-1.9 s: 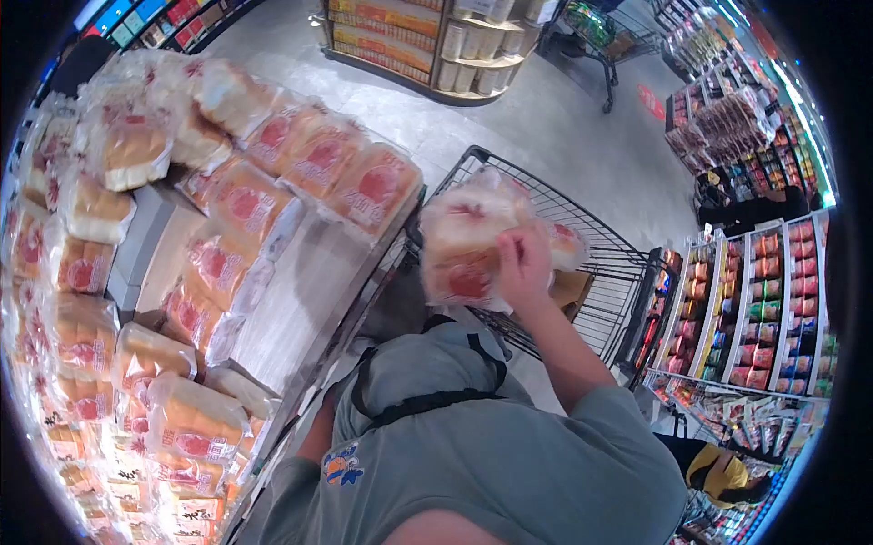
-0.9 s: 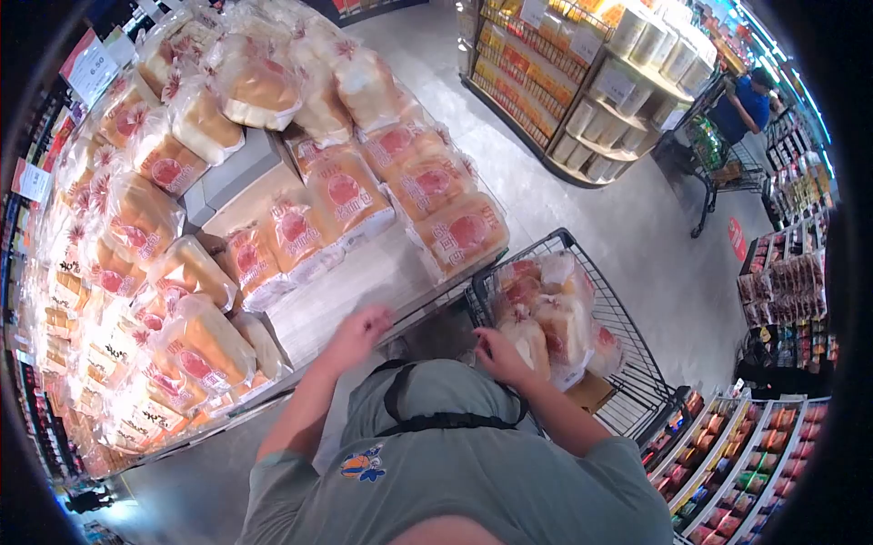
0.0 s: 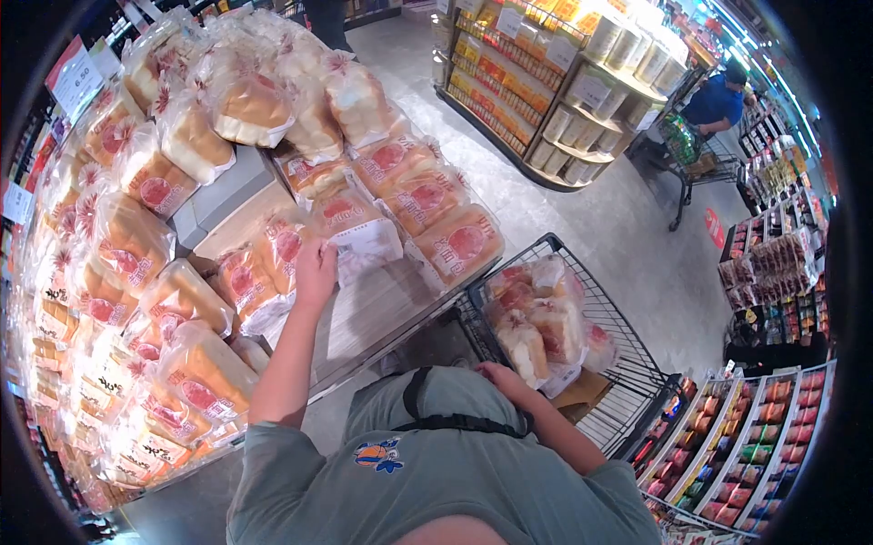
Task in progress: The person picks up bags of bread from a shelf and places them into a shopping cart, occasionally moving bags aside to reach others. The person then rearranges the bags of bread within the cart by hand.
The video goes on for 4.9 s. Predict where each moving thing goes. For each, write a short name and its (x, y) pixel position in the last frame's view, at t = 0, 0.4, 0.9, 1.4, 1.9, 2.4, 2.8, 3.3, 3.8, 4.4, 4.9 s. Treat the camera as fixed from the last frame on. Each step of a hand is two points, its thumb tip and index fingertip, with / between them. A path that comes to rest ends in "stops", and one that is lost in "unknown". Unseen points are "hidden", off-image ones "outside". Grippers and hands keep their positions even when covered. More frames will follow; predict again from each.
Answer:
bread bag with red label: (351, 223) (420, 295) (524, 293) (519, 283) stops
bread bag with red label: (286, 248) (286, 248) (286, 248) (286, 248) (299, 250) (299, 250) (347, 265) (546, 344) (542, 325) stops
left hand: (334, 252)/(329, 257) (374, 304)/(374, 303) (492, 307)/(500, 292) (397, 333)/(399, 332) (311, 294)/(293, 260) (330, 270)/(328, 262) (296, 271)/(297, 266) (541, 336)/(541, 333) (481, 324)/(483, 319) (281, 320)/(275, 291) (281, 302)/(278, 296)
right hand: (479, 381)/(477, 371) (492, 356)/(486, 342) (532, 368)/(541, 341) (535, 472)/(489, 456) outside (522, 361)/(514, 338) (503, 377)/(498, 364) (585, 342)/(559, 336) (581, 332)/(578, 325) (595, 319)/(602, 311) (584, 329)/(597, 318)

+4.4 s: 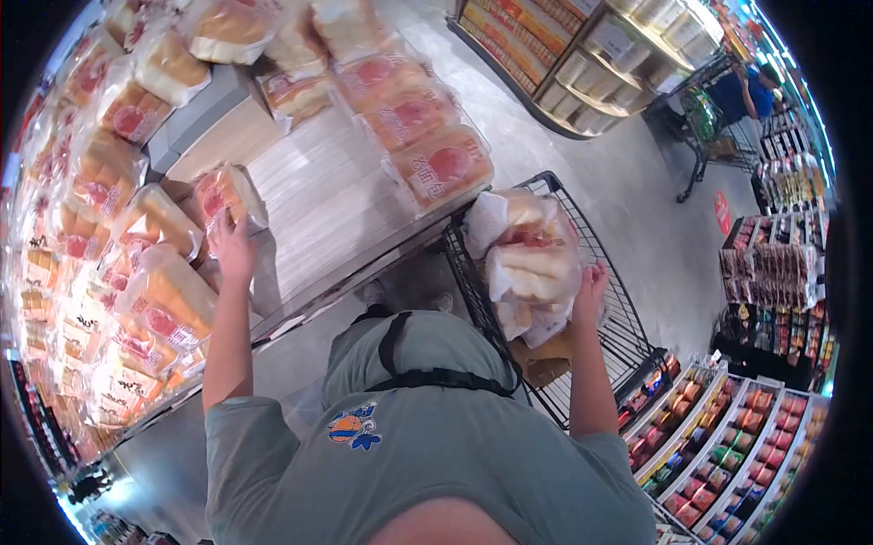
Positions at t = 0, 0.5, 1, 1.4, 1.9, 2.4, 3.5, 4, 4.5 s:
bread bag with red label: (229, 202) (231, 204) (287, 240) (479, 306) (555, 367) (558, 345) (622, 279) (293, 215) (237, 214)
left hand: (247, 241)/(242, 211) (248, 222)/(246, 217) (222, 235)/(227, 232) (473, 302)/(458, 292) (558, 352)/(571, 334) (541, 337)/(539, 334) (483, 283)/(496, 286) (248, 266)/(257, 250) (254, 255)/(248, 254)
right hand: (586, 271)/(595, 264) (573, 279)/(588, 270) (580, 294)/(591, 288) (573, 314)/(542, 295) (586, 379)/(570, 361) (586, 370)/(572, 362) (663, 313)/(667, 314) (298, 168)/(288, 165) (237, 209)/(242, 205)

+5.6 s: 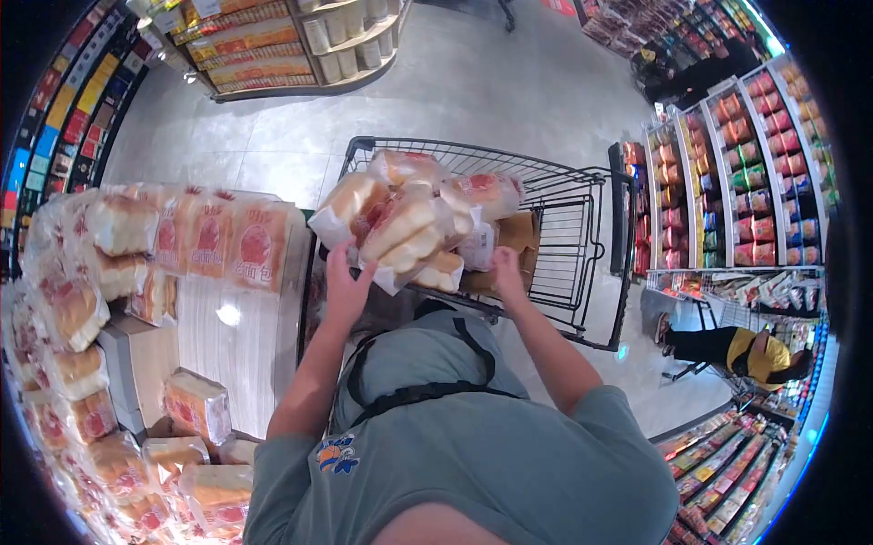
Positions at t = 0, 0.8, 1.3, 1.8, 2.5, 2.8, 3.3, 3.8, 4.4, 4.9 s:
bread bag with red label: (348, 208) (348, 208) (348, 208) (348, 208) (348, 208) (348, 208) (348, 208) (348, 208) (344, 220) (183, 325)
bread bag with red label: (405, 236) (421, 261) (226, 347) (192, 357) (191, 368) stops
left hand: (377, 270)/(356, 246) (394, 297)/(370, 249) (214, 397)/(192, 383) (194, 385)/(182, 384) (186, 364)/(170, 367) (178, 360)/(161, 364) (173, 355)/(158, 358) (211, 366)/(199, 358) (222, 362)/(216, 354) (167, 376)/(179, 340)
right hand: (497, 250)/(494, 249) (446, 224)/(409, 230) (216, 309)/(211, 311) (170, 343)/(176, 352) (188, 363)/(175, 339) (179, 359)/(168, 336) (180, 354)/(168, 329) (285, 162)/(290, 144) (335, 204)/(335, 201) (208, 412)/(194, 411)

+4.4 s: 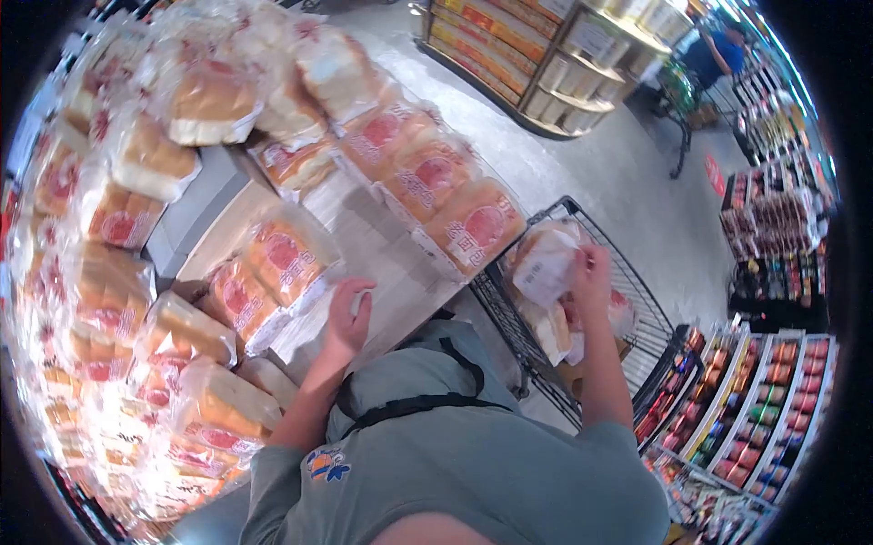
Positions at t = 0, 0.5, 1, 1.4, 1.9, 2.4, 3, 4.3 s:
bread bag with red label: (548, 263) (387, 240) (330, 205) (350, 211) (330, 213) (334, 208) stops
left hand: (365, 298)/(367, 286) (323, 276)/(369, 251) (293, 220)/(321, 190) (322, 225)/(337, 211) (337, 221)/(307, 207) (323, 229)/(305, 212) (341, 207)/(322, 181) (441, 305)/(431, 286)
right hand: (579, 256)/(579, 254) (397, 366)/(384, 357) (334, 266)/(312, 210) (366, 255)/(339, 222) (369, 249)/(337, 219) (356, 249)/(322, 227) (363, 318)/(330, 297) (547, 312)/(553, 310)

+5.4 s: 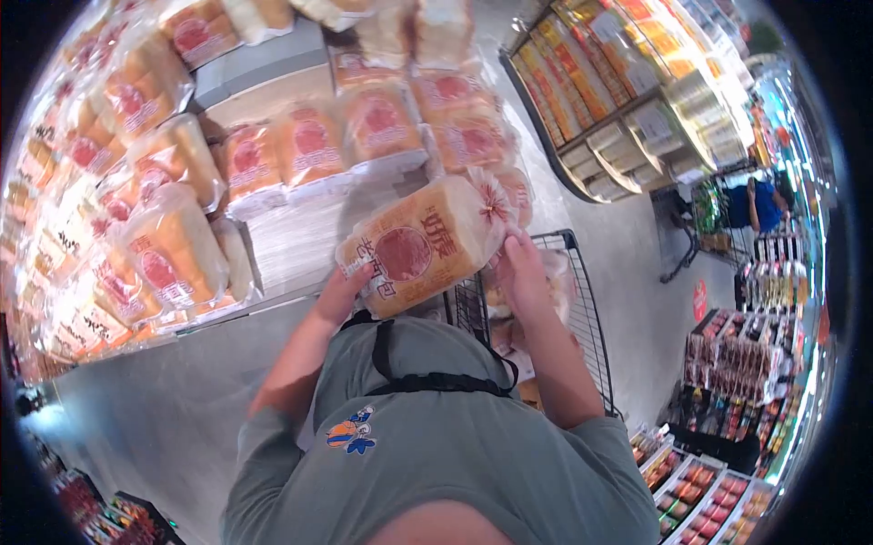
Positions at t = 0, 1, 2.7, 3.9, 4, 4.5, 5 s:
bread bag with red label: (555, 321) (555, 321) (555, 321) (554, 315) (550, 316) (542, 316) (542, 284)
bread bag with red label: (423, 243) (257, 244) (270, 248) stops
left hand: (368, 266)/(373, 249) (249, 288)/(244, 285) unknown
right hand: (505, 239)/(493, 219) (260, 222)/(266, 200) unknown

